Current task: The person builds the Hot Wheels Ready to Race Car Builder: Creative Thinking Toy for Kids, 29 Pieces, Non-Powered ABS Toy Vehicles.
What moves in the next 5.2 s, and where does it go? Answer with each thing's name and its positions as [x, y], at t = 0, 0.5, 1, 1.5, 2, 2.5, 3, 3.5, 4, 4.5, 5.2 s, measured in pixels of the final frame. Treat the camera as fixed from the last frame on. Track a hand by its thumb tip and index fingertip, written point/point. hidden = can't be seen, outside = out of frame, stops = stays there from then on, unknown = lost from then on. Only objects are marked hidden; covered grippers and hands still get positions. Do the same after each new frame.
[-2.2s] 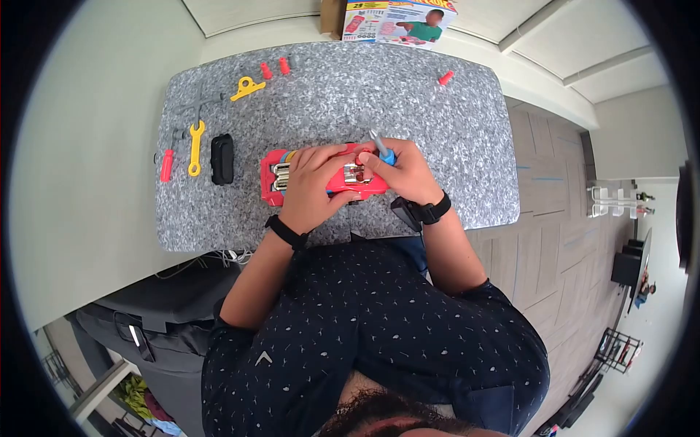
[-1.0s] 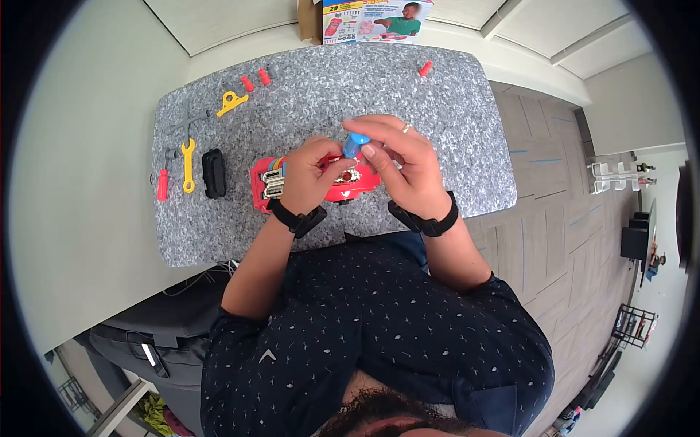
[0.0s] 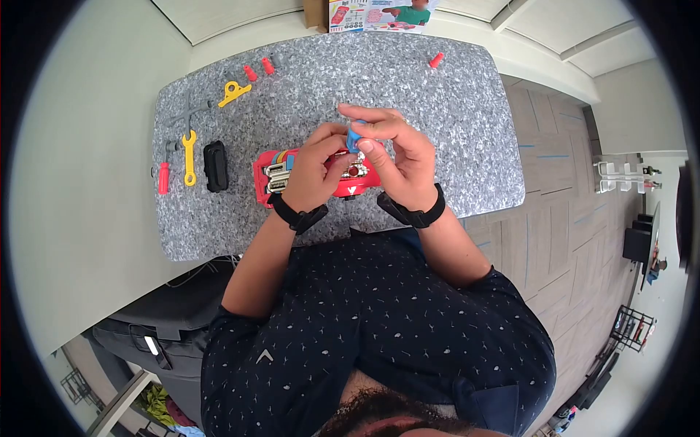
blue-handled toy screwdriver: [355, 139] [361, 137] [361, 137] [360, 140] [356, 133] [359, 133] [355, 136] [354, 134] [357, 140] [448, 73] [385, 150]
red plastic screw: [436, 60] [436, 60] [436, 60] [436, 60] [436, 60] [436, 60] [436, 60] [436, 60] [436, 60] [435, 60] [358, 152]
left hand: [356, 156]/[352, 148] [357, 157]/[353, 143] [355, 159]/[353, 146] [353, 159]/[353, 136] [353, 159]/[351, 138] [350, 158]/[351, 139] [351, 158]/[352, 146] [350, 159]/[352, 140] [363, 172]/[357, 143] [365, 173]/[362, 137] [371, 192]/[356, 124]
right hand: [358, 144]/[353, 133] [367, 141]/[361, 128] [372, 139]/[357, 124] [362, 140]/[355, 127] [350, 142]/[355, 120] [347, 146]/[357, 112] [352, 136]/[341, 111] [349, 140]/[334, 114] [351, 147]/[341, 123] [439, 76]/[440, 55] [362, 159]/[358, 154]

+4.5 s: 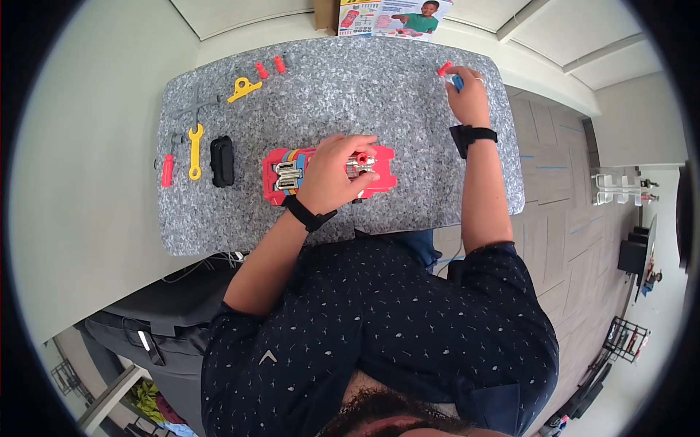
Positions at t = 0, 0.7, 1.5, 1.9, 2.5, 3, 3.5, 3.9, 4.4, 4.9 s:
blue-handled toy screwdriver: [456, 82] [396, 153] [392, 160] [373, 162] [373, 160] [375, 160] [374, 164] [374, 164] [381, 162] [374, 164]
red plastic screw: [444, 69] [370, 153] [363, 177] stops
left hand: [374, 174]/[373, 140] [379, 194]/[369, 126] [379, 198]/[376, 145] [371, 181]/[368, 150] [370, 183]/[371, 152] [369, 177]/[374, 144] [369, 180]/[375, 149] [370, 180]/[377, 148] [371, 180]/[376, 148] [368, 180]/[365, 153]
right hand: [447, 84]/[449, 64] [374, 160]/[369, 155] [416, 150]/[384, 137] [377, 164]/[361, 139] [373, 170]/[350, 147] [369, 161]/[362, 125] [367, 168]/[365, 128] [370, 172]/[363, 129] [366, 172]/[370, 124] [364, 174]/[356, 136]

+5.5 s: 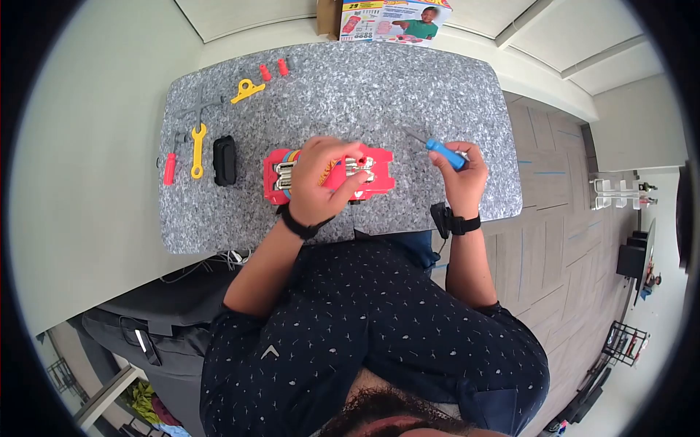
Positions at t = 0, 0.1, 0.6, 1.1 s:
red toy race car: [329, 174] [329, 174] [337, 139] [342, 115]
blue-handled toy screwdriver: [439, 150] [441, 158] [408, 144] [397, 138]
red plastic screw: [362, 161] [362, 161] [370, 124] [374, 98]
red plastic screw: [362, 176] [362, 176] [372, 139] [375, 111]
left hand: [362, 174]/[358, 142] [353, 182]/[353, 152] [335, 158]/[344, 122] [335, 133]/[348, 98]
right hand: [432, 153]/[446, 148] [432, 163]/[448, 157] [402, 151]/[412, 147] [401, 131]/[404, 128]

